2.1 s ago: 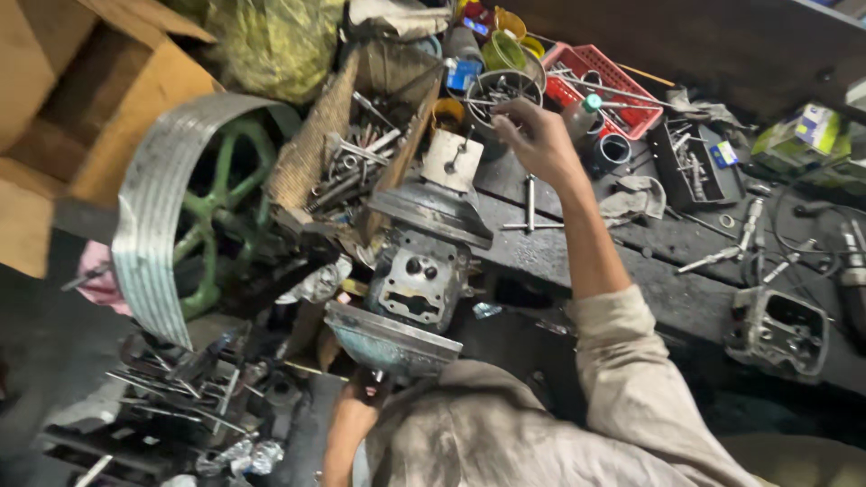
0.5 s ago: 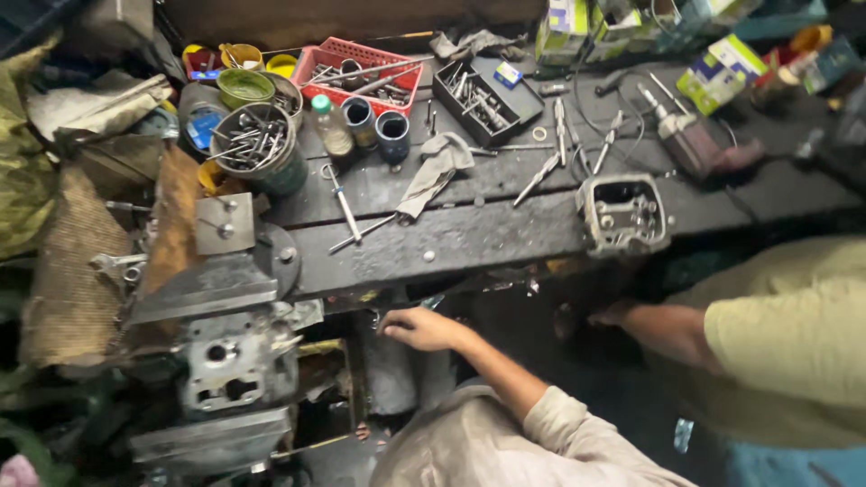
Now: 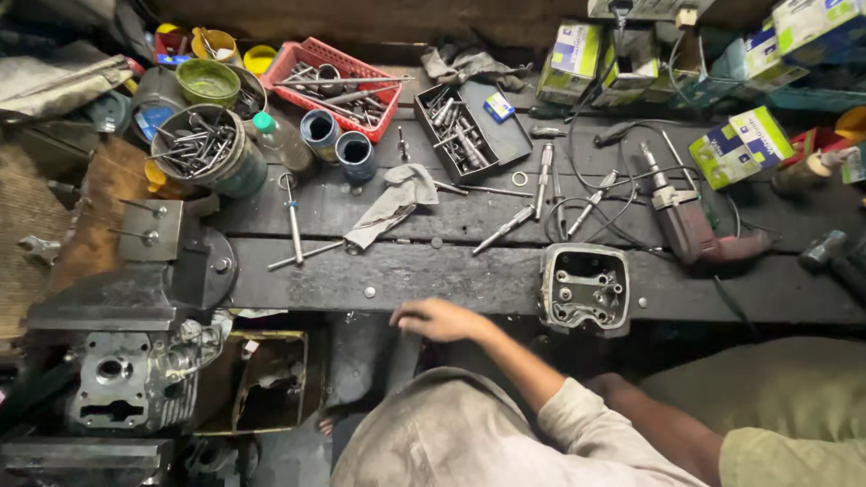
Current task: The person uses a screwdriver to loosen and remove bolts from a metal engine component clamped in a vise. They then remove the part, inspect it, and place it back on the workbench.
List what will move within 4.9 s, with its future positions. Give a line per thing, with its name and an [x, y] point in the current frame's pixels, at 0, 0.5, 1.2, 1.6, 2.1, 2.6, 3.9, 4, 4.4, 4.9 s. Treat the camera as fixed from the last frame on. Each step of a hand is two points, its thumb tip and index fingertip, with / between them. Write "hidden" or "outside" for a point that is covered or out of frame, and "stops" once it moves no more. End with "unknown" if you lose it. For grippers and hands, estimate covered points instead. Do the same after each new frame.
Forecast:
grey cloth rag: [395, 202] [395, 202] [335, 272] [396, 223] [421, 233] stops
short steel rod: hidden hidden hidden hidden hidden [452, 137] [500, 125] [499, 121] [517, 138] [497, 107]
left hand: [195, 438]/[191, 438] [245, 401]/[237, 397] [318, 249]/[340, 237] [385, 232]/[371, 201] [393, 249]/[383, 224] [374, 256]/[375, 242] [414, 228]/[418, 223] [412, 226]/[417, 223] [399, 219]/[402, 214] [388, 227]/[392, 220]
right hand: [400, 326]/[392, 325] [398, 240]/[380, 214] [335, 288]/[329, 239] [389, 231]/[385, 209] [448, 148]/[457, 143] [478, 123]/[476, 120] [491, 135]/[487, 120] [493, 134]/[490, 118] [503, 138]/[503, 139] [508, 131]/[518, 112]

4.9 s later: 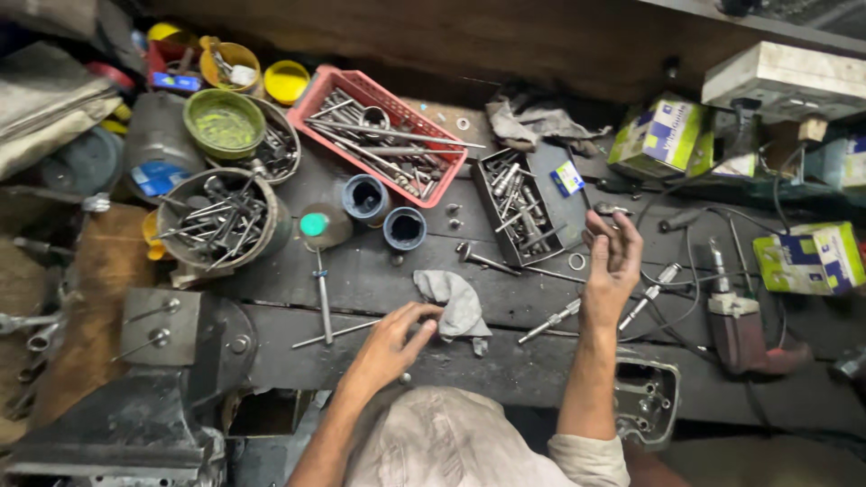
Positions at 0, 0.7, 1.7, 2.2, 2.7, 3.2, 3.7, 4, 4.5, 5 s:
grey cloth rag: [456, 303] [449, 284] [431, 286] [412, 307] [505, 315] [496, 333] [348, 345] [361, 311] [394, 320] [447, 321]
left hand: [431, 324]/[435, 310] [331, 335]/[321, 328] [327, 330]/[321, 325] [409, 327]/[397, 290] [505, 364]/[516, 331] [498, 381]/[507, 359] [337, 306]/[351, 338] [325, 315]/[356, 305] [357, 331]/[371, 305] [455, 403]/[436, 355]
right hand: [596, 237]/[612, 216] [418, 318]/[415, 300] [430, 301]/[429, 278] [425, 339]/[429, 296] [514, 330]/[501, 307] [486, 365]/[469, 358] [430, 440]/[410, 411] [450, 435]/[412, 386] [388, 453]/[356, 410] [451, 333]/[430, 324]

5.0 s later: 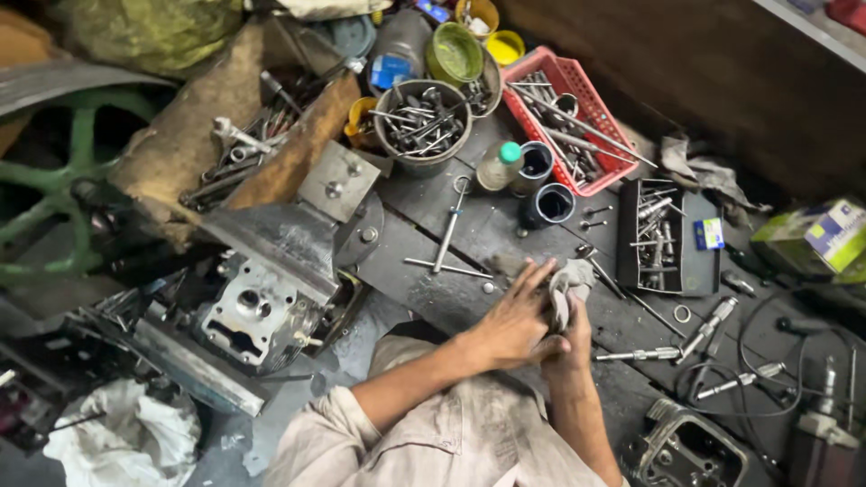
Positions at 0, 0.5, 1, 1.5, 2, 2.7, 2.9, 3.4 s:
grey cloth rag: [568, 287] [594, 291] [558, 291] [480, 312] [475, 317] [548, 308] [527, 299] [504, 278]
left hand: [569, 346]/[564, 300] [532, 319]/[534, 333] [557, 308]/[566, 289] [492, 249]/[502, 285] [494, 260]/[490, 286] [575, 265]/[558, 286] [573, 259]/[559, 285] [550, 293]/[533, 292]
right hand: [570, 298]/[552, 282] [597, 280]/[593, 267] [584, 299]/[555, 285] [490, 346]/[491, 298] [487, 348]/[486, 311] [561, 340]/[566, 295] [562, 348]/[565, 308] [687, 303]/[694, 274]

